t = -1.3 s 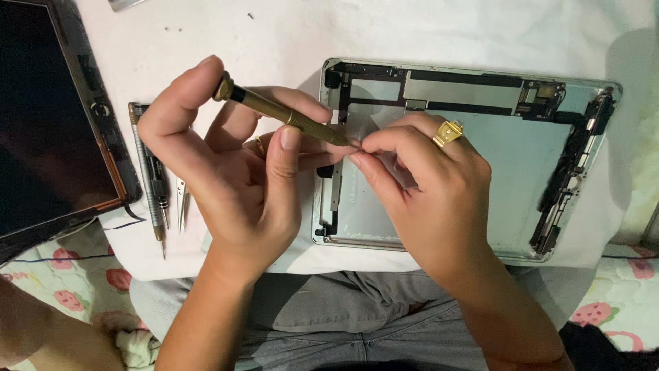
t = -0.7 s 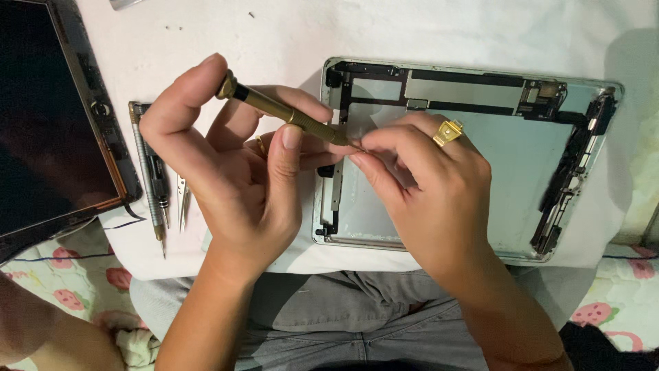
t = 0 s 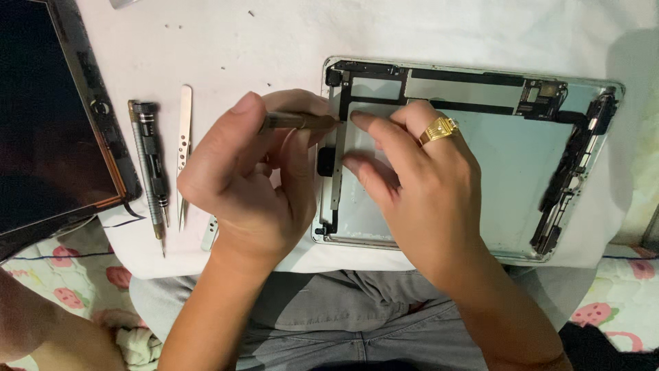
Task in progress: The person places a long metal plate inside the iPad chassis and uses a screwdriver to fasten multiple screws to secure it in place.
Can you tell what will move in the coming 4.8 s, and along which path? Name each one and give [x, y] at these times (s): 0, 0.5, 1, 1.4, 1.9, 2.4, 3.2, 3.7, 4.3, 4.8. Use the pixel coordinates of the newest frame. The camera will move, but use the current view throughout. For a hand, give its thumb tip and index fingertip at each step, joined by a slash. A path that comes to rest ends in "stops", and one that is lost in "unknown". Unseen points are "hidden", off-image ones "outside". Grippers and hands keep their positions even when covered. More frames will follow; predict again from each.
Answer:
brass-colored precision screwdriver: [297, 122] [308, 123] hidden hidden hidden [212, 103] [170, 100] [193, 109] [156, 109] [258, 179]
left hand: [291, 133]/[244, 104] [301, 138]/[268, 109] [326, 147]/[336, 108] [350, 139]/[348, 123] [339, 127]/[344, 121] [223, 114]/[116, 80] [172, 109]/[130, 81] [192, 109]/[185, 98] [164, 107]/[139, 96] [299, 194]/[275, 150]
right hand: [348, 149]/[358, 121] [348, 146]/[355, 124] [344, 145]/[353, 124] [358, 149]/[370, 141] [343, 149]/[354, 123] [352, 151]/[358, 118] [359, 183]/[347, 143] [351, 180]/[343, 142] [367, 153]/[339, 133] [335, 205]/[345, 134]

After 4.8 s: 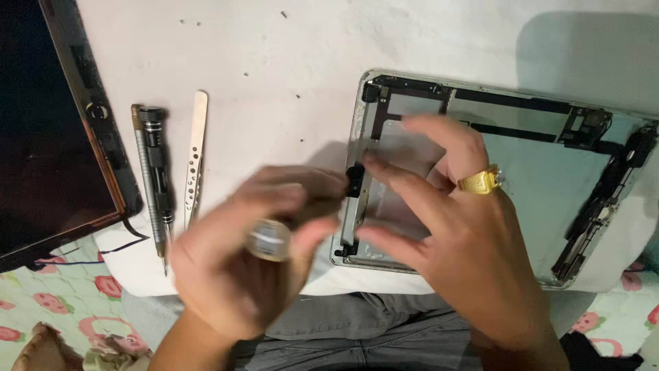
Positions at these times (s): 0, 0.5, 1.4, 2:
brass-colored precision screwdriver: [291, 222] [357, 216] [366, 227] [376, 241]
left hand: [335, 237]/[313, 191] [355, 246]/[347, 230] [372, 231]/[352, 247] [379, 241]/[363, 257]
right hand: [356, 232]/[374, 159] [346, 214]/[370, 162] [353, 207]/[371, 156] [368, 198]/[372, 156]

